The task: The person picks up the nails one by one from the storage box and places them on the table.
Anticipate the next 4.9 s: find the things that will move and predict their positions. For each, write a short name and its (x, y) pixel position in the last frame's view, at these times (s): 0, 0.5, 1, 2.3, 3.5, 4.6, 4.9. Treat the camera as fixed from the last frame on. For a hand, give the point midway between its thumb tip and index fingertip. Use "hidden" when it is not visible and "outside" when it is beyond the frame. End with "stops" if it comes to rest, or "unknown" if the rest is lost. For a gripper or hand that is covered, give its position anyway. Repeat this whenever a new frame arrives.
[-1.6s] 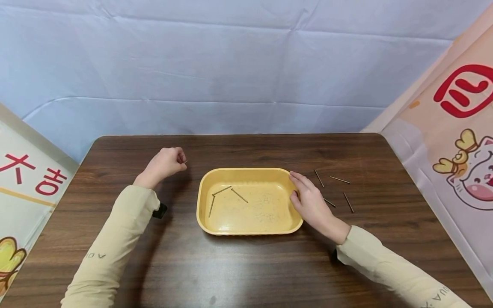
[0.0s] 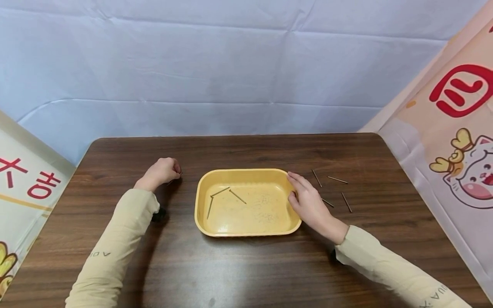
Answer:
left hand: (185, 173) (185, 169) (187, 164) (201, 155) (222, 154) (238, 155) (243, 158)

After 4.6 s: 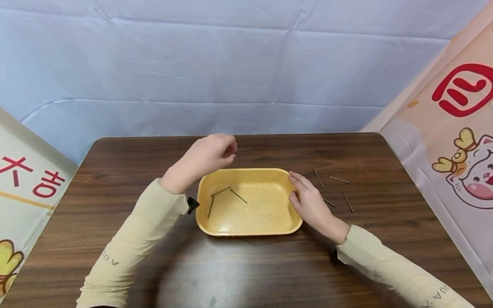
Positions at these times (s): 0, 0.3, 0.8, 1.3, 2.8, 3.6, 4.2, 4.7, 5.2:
left hand: (239, 155) (244, 158) (256, 165) (260, 171) (251, 186) (249, 193) (248, 195) (248, 195) (252, 195)

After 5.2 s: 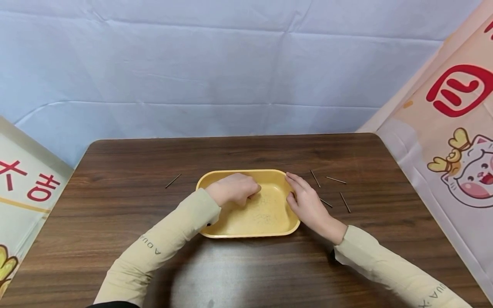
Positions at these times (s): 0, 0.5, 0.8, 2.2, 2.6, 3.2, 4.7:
left hand: (249, 196) (253, 190) (258, 185) (256, 168) (251, 166) (235, 159) (207, 158)

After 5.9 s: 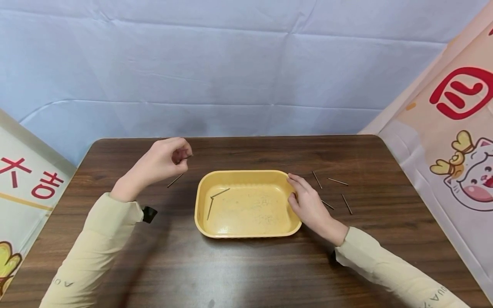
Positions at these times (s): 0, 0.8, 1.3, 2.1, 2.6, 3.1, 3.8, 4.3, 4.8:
thin dark metal nail: (185, 159) (170, 159) (163, 160) (153, 162) (150, 168) (145, 185) (146, 189) stops
left hand: (191, 159) (177, 160) (169, 161) (160, 165) (157, 170) (156, 177) (156, 182) (154, 181) (158, 175)

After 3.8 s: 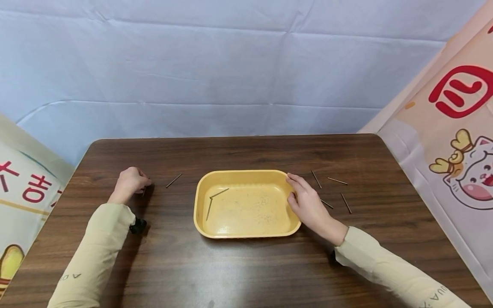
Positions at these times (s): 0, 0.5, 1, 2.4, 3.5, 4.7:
left hand: (155, 182) (153, 181) (157, 176) (176, 164) (192, 155) (217, 157)

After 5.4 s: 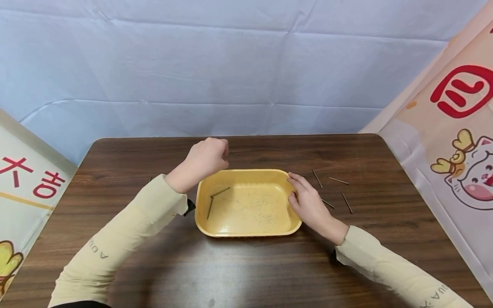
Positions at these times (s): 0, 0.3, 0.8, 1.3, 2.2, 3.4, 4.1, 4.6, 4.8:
left hand: (230, 160) (232, 162) (240, 169) (246, 171) (243, 180) (241, 179) (239, 182) (238, 185) (238, 186)

